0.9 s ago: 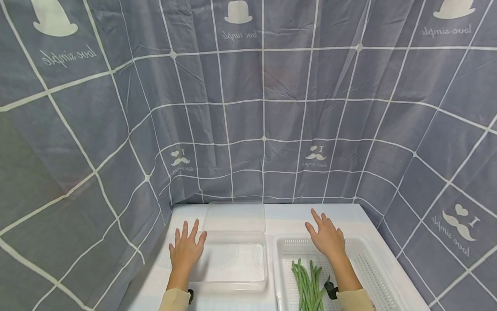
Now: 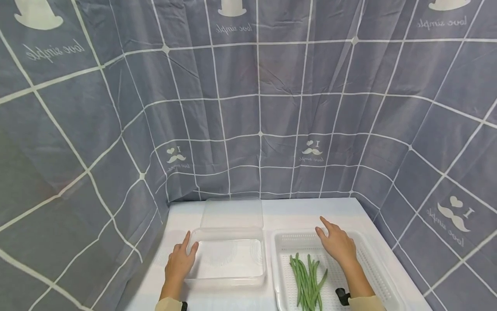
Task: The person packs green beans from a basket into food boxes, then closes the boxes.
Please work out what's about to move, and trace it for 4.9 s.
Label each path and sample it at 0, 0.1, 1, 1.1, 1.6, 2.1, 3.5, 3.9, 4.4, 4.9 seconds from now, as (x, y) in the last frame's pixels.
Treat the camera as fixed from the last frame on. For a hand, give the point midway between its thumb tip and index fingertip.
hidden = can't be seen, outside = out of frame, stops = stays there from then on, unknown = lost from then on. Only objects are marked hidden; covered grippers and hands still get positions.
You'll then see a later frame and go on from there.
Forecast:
green bean: (321, 283) (321, 283) (321, 283) (321, 283) (321, 283) (318, 287) (313, 274) (308, 267) (292, 254) (268, 246)
right hand: (317, 223) (318, 226) (326, 256) (327, 258) (323, 271) (319, 275) (307, 255) (300, 244) (284, 234) (259, 225)

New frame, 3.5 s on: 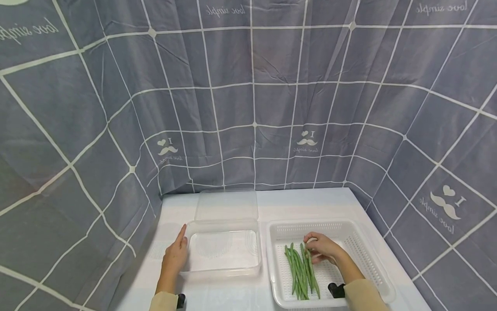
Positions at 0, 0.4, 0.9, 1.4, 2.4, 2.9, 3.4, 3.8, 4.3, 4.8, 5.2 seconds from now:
green bean: (308, 264) (304, 257) (288, 246) (264, 239) (237, 238) (231, 246) (228, 255) (225, 258) (224, 261) stops
right hand: (302, 246) (295, 236) (279, 226) (254, 218) (227, 219) (219, 229) (215, 240) (212, 248) (211, 254) (212, 256) (215, 255)

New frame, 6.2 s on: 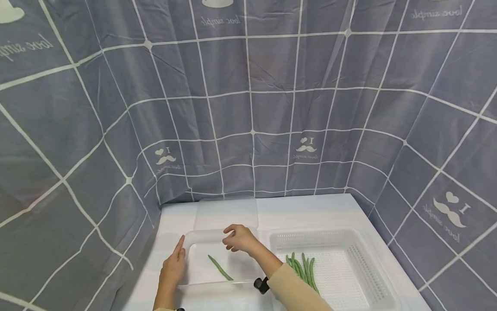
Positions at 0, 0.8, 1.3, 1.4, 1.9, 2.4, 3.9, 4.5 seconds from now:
right hand: (220, 239) (261, 231) (286, 236) (290, 239) (307, 254) (315, 268) (306, 271) (302, 262)

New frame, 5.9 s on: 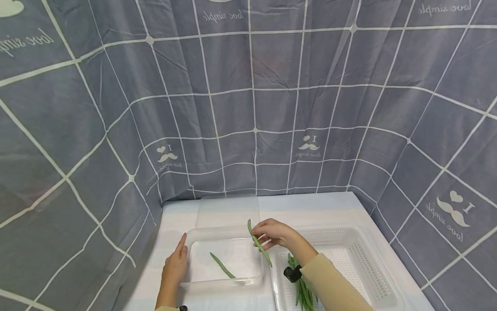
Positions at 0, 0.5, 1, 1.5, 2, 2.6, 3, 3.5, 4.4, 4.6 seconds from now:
green bean: (259, 244) (242, 247) (235, 257) (233, 261) (230, 267) stops
right hand: (249, 236) (232, 243) (227, 252) (225, 257) (225, 265) (226, 265) (226, 262) (223, 250) (251, 236) (260, 234)

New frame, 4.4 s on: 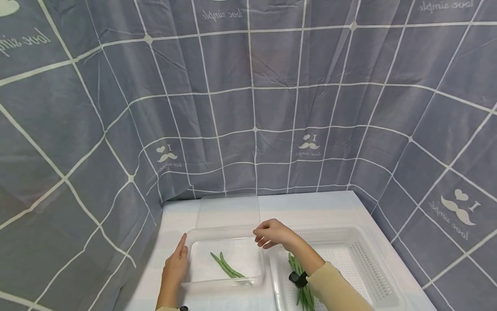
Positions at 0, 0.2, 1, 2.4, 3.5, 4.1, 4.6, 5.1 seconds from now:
green bean: hidden hidden hidden (306, 272) (305, 273) (307, 269) (305, 258) (294, 247)
right hand: (251, 236) (260, 234) (287, 237) (309, 264) (302, 270) (304, 265) (298, 253) (286, 242)

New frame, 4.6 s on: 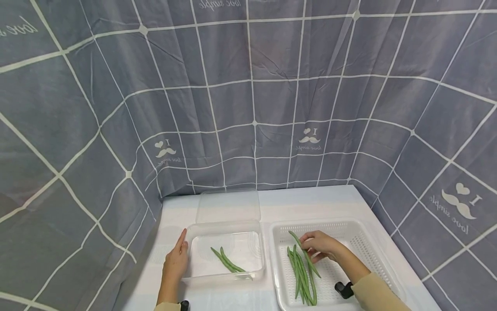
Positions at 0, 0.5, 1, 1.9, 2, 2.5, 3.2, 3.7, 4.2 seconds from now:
green bean: (305, 253) (294, 243) (278, 236) (250, 231) (247, 232) (236, 242) (233, 254) (232, 258) (232, 261)
right hand: (298, 248) (287, 237) (269, 229) (242, 227) (239, 228) (228, 240) (224, 252) (224, 256) (228, 258)

